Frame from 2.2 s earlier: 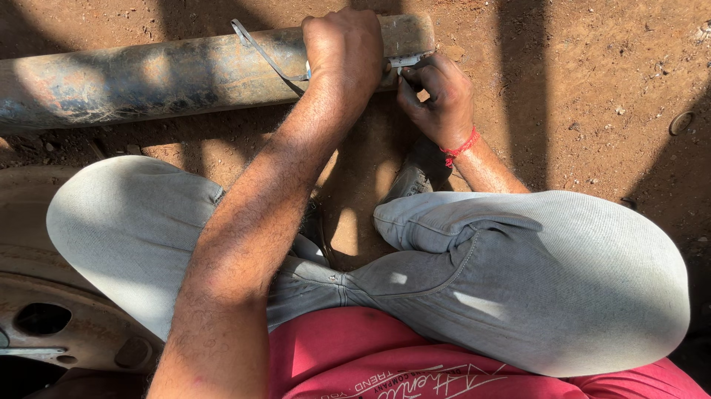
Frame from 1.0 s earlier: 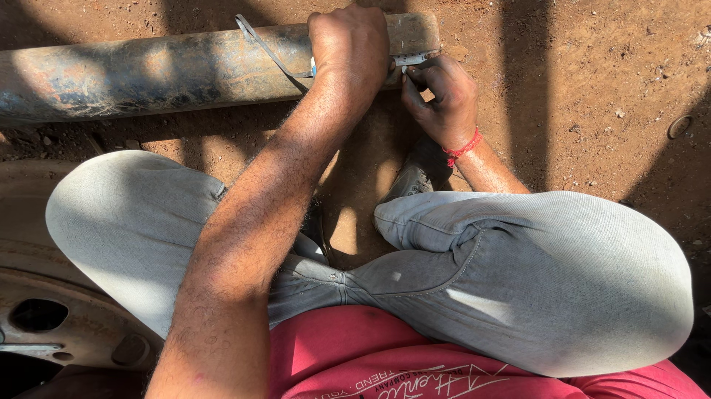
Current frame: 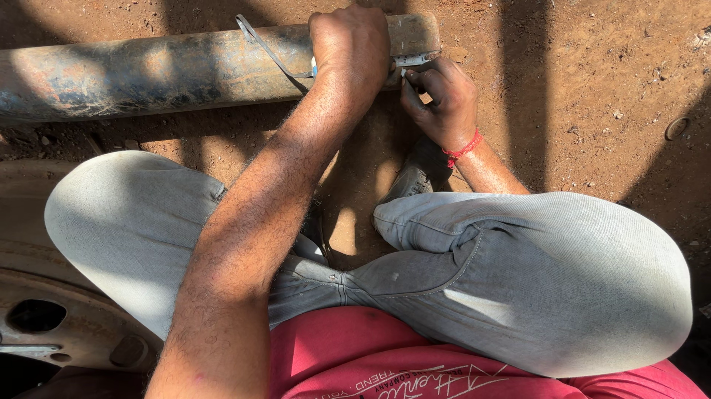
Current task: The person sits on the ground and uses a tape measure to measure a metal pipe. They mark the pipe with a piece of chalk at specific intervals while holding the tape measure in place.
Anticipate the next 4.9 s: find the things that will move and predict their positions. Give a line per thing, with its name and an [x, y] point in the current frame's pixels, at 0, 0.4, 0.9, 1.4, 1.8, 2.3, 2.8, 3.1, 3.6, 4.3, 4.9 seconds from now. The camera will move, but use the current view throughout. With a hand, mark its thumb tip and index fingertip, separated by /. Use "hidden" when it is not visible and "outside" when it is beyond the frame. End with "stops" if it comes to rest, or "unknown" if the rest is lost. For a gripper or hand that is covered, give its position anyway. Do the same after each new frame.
rusty metal pipe: [203, 70] [203, 70] [203, 70] [195, 99] [186, 80] [185, 55] [206, 51] [206, 51] [206, 51] [240, 36] [248, 52]
tape measure: [347, 63] [347, 64] [346, 71] [357, 63] [342, 73] [351, 55] [375, 38] [373, 35] [373, 40] [380, 22] [376, 47]
small white chalk piece: [403, 73] [402, 79] [459, 67] hidden hidden hidden [482, 40] [488, 29] [494, 33] [510, 36] [500, 41]
left hand: [373, 53]/[360, 45] [367, 48]/[361, 43] [367, 53]/[354, 51] [424, 67]/[377, 52] [400, 85]/[360, 61] [410, 67]/[368, 38] [431, 50]/[392, 28] [425, 48]/[389, 22] [420, 49]/[384, 25] [437, 34]/[396, 13] [428, 31]/[381, 46]
right hand: [407, 81]/[415, 83] [406, 88]/[414, 87] [460, 68]/[468, 64] [445, 98]/[447, 97] [456, 50]/[454, 53] [480, 30]/[463, 41] [478, 49]/[475, 41] [479, 44]/[478, 36] [473, 53]/[480, 45] [489, 59]/[494, 45] [491, 54]/[488, 49]

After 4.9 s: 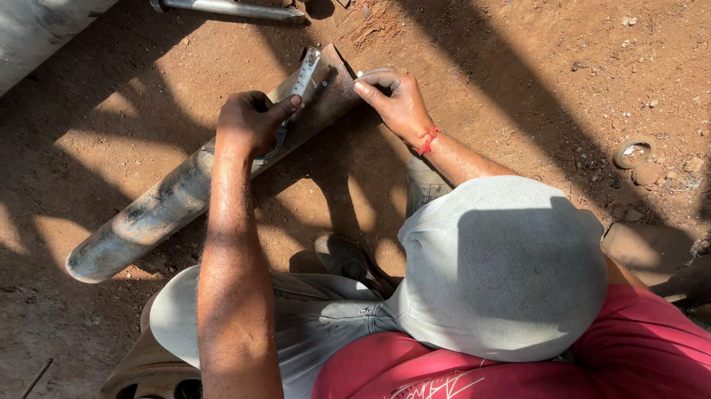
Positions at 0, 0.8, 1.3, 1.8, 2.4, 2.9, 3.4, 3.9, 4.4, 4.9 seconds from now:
rusty metal pipe: [211, 168] [184, 182] [158, 201] stops
tape measure: [270, 131] [269, 121] [271, 120] [271, 121] [274, 122] [273, 124] [276, 122] stops
small white chalk piece: [360, 74] [350, 74] [349, 71] [323, 113] [315, 99] [309, 108] stops
left hand: [299, 102]/[277, 127] [310, 109]/[275, 112] [306, 107]/[273, 107] [305, 107]/[270, 109] [293, 103]/[273, 104] [303, 109]/[272, 114] [292, 106]/[276, 106] [289, 104]/[273, 110] [304, 103]/[271, 105] [284, 102]/[267, 97]
right hand: [356, 87]/[357, 83] [345, 88]/[350, 84] [342, 88]/[347, 83] [330, 121]/[335, 115] [323, 105]/[317, 87] [317, 113]/[314, 107] [317, 114]/[316, 110] stops

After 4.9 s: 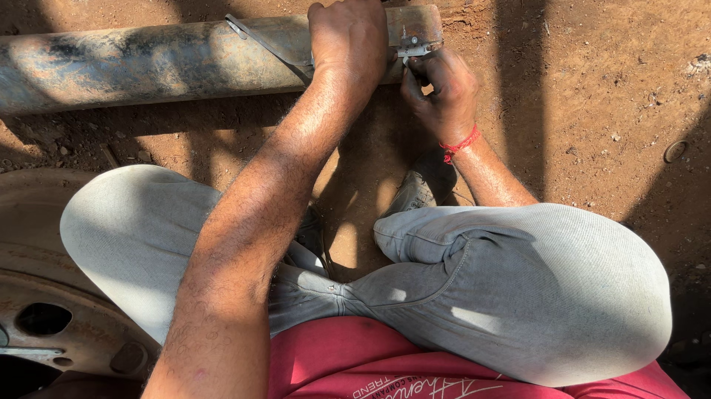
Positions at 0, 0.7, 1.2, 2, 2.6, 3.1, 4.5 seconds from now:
left hand: [365, 37]/[355, 21] [385, 52]/[361, 25] [383, 52]/[355, 30] [379, 45]/[355, 33] [381, 50]/[361, 26] [369, 34]/[361, 31] [377, 40]/[359, 28]

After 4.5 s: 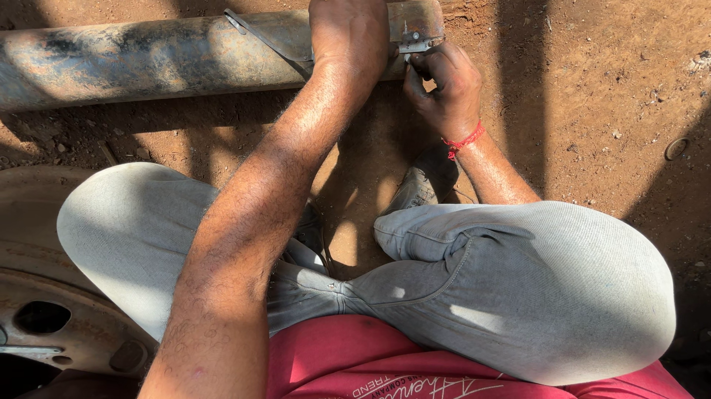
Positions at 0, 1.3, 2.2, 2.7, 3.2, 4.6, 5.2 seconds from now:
rusty metal pipe: [200, 55] [200, 55] [200, 55] [200, 55] [200, 55] [200, 55] [188, 44]
tape measure: [350, 50] [351, 48] [351, 49] [352, 51] [350, 44] [349, 52] [345, 1]
small white chalk piece: [407, 58] [408, 56] [407, 62] [405, 67] [453, 55] [444, 52] [447, 21]
left hand: [372, 36]/[355, 23] [376, 37]/[357, 26] [378, 33]/[360, 20] [380, 39]/[357, 26] [390, 52]/[359, 27] [389, 62]/[355, 47] [393, 11]/outside
right hand: [413, 70]/[419, 67] [412, 65]/[419, 65] [411, 74]/[418, 70] [410, 81]/[418, 77] [456, 61]/[457, 56] [440, 58]/[446, 57] [441, 31]/[451, 31]

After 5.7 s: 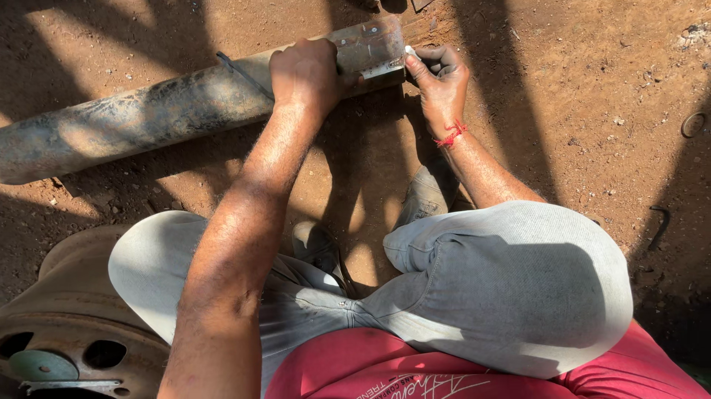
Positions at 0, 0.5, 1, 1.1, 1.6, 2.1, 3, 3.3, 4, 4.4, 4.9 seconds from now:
tape measure: [314, 82] [325, 76] [325, 70] [325, 70] [324, 73] [327, 73] stops
small white chalk piece: [409, 51] [416, 56] [379, 80] [379, 76] [383, 79] [386, 77] [378, 73] stops
left hand: [362, 83]/[328, 75] [365, 74]/[335, 60] [356, 67]/[330, 51] [348, 60]/[330, 45] [354, 66]/[332, 59] [363, 72]/[333, 60] [357, 65]/[331, 61] [363, 68]/[332, 58] [336, 53]/[333, 53] stops
right hand: [408, 58]/[414, 56] [418, 61]/[423, 59] [387, 88]/[389, 79] [385, 85]/[388, 77] [387, 88]/[394, 81] [392, 84]/[397, 81] [383, 79]/[390, 79] [383, 79]/[390, 79] [383, 85]/[389, 83] [383, 80]/[390, 81] [383, 78]/[392, 81]

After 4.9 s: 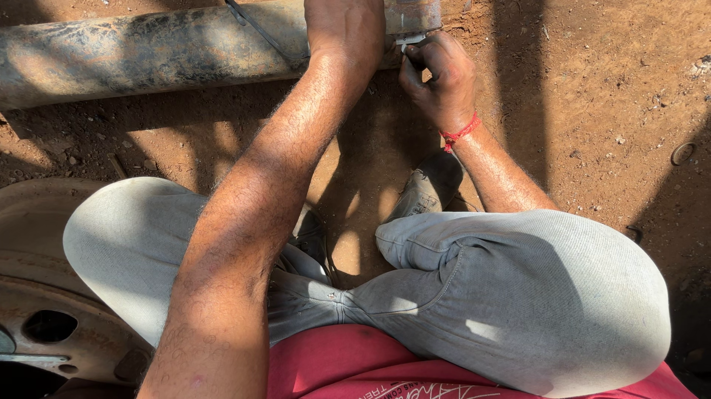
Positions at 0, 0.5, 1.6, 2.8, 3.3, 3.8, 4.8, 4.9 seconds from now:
rusty metal pipe: [200, 48] [200, 48] [200, 48] [200, 48] [200, 48] [200, 48] [177, 66] [167, 68]
tape measure: [347, 40] [347, 39] [348, 38] [349, 38] [350, 37] [349, 37] [297, 52] [291, 59]
small white chalk piece: [403, 49] [402, 53] [404, 49] [404, 50] [404, 55] [444, 36] hidden hidden
left hand: [357, 22]/[351, 18] [361, 20]/[355, 17] [366, 25]/[355, 18] [363, 25]/[358, 17] [368, 25]/[358, 20] [358, 19]/[349, 20] [356, 50]/[313, 49] [349, 46]/[312, 50]
right hand: [409, 57]/[420, 63] [408, 65]/[419, 66] [410, 59]/[419, 60] [411, 60]/[420, 65] [411, 66]/[420, 66] [447, 40]/[454, 43] [431, 65]/[429, 71] [432, 81]/[428, 87]

